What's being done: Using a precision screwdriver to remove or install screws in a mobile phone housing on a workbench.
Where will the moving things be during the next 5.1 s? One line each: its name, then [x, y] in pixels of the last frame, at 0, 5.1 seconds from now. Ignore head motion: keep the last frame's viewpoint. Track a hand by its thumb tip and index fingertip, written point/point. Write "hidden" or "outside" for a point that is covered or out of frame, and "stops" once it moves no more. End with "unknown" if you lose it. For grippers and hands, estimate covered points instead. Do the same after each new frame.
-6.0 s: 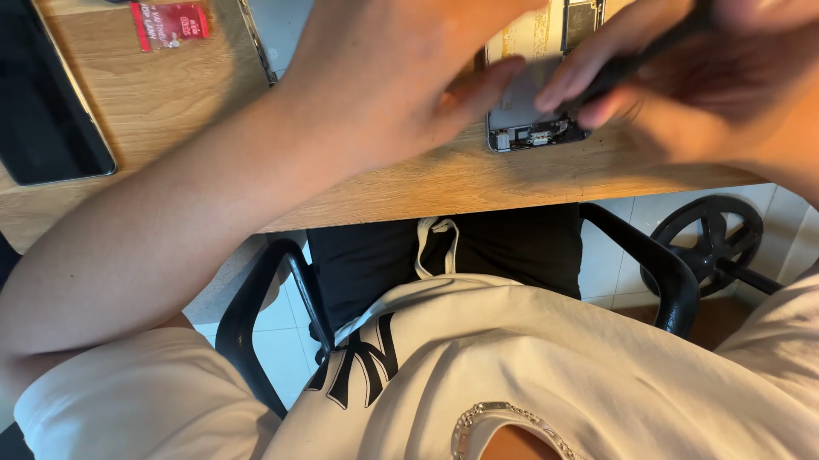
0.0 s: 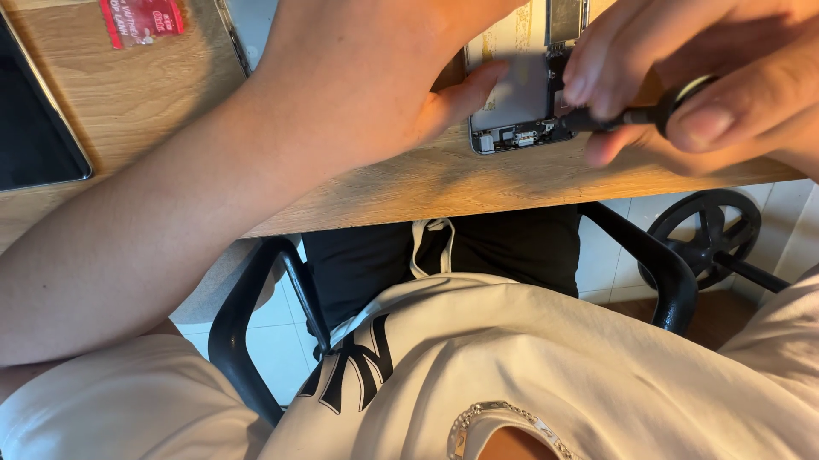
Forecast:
black precision screwdriver: [627, 118] [634, 90]
right hand: [621, 161]/[688, 132] [593, 130]/[703, 58]

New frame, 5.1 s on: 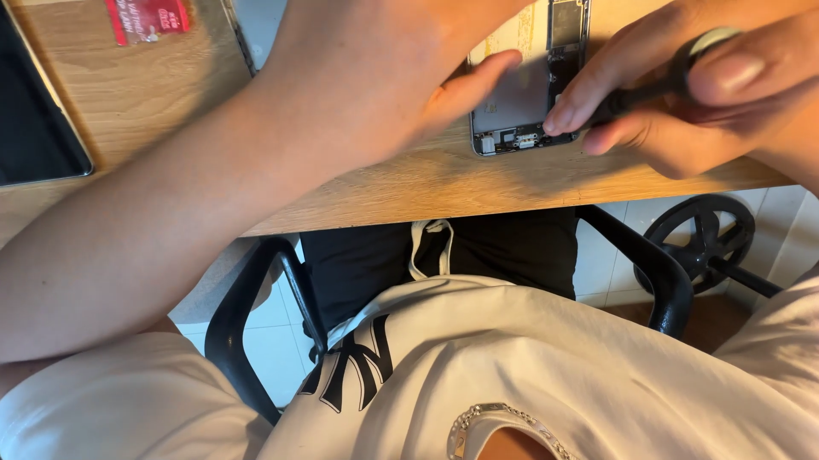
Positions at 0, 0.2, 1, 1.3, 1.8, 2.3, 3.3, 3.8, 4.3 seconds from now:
black precision screwdriver: [640, 93] [629, 106] [626, 139] [640, 148] [639, 156] [620, 126] hidden hidden hidden
open phone housing with yellow adhesive marks: hidden [529, 61] [531, 68] [530, 72] [532, 71] [534, 71] [616, 137] [731, 228] [731, 228]
right hand: [597, 132]/[709, 62] [577, 151]/[577, 121] [673, 182]/[569, 154] [686, 196]/[592, 145] [680, 184]/[668, 200] [667, 153]/[689, 137] unknown

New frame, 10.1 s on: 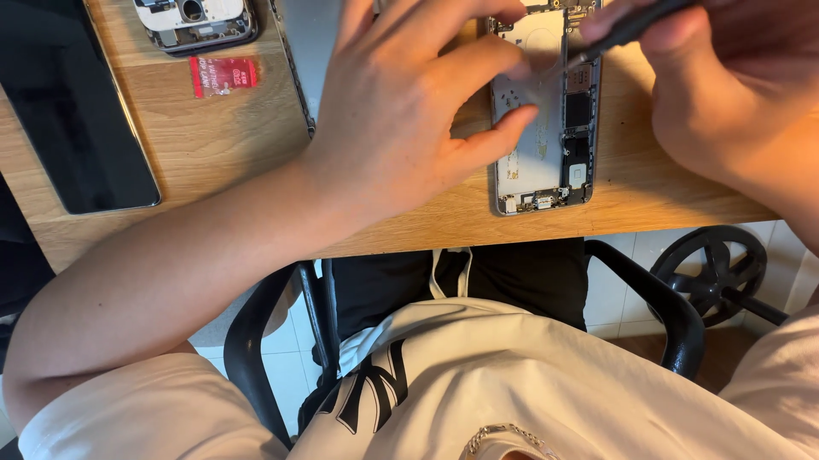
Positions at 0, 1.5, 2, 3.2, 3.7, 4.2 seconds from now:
black precision screwdriver: [633, 26] [642, 54] [655, 64] [604, 190] [615, 208] [621, 224]
left hand: [531, 100]/[512, 78] [536, 101]/[532, 101] [520, 126]/[518, 85] [473, 144]/[449, 169] [453, 139]/[438, 171] [451, 140]/[442, 169]
right hand: [676, 14]/[595, 34] [657, 59]/[619, 46] [644, 60]/[633, 64] [608, 219]/[553, 185] [657, 252]/[619, 235] [665, 260]/[583, 212]

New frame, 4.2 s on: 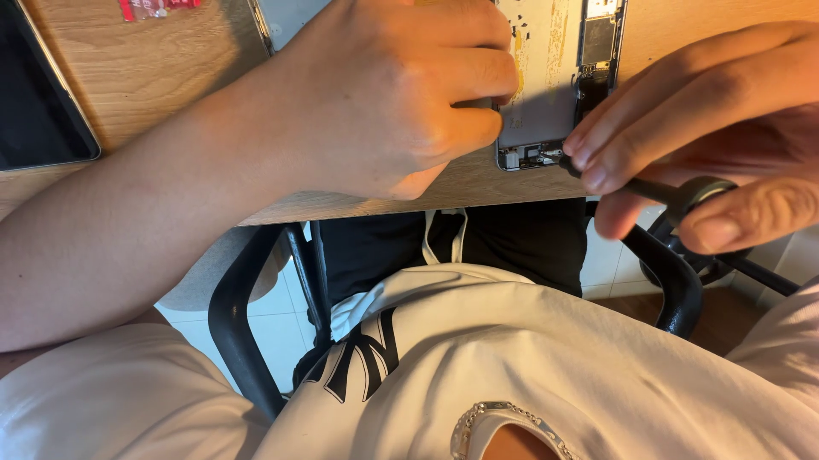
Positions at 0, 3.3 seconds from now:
left hand: [445, 85]/[433, 121] [528, 36]/[525, 31]

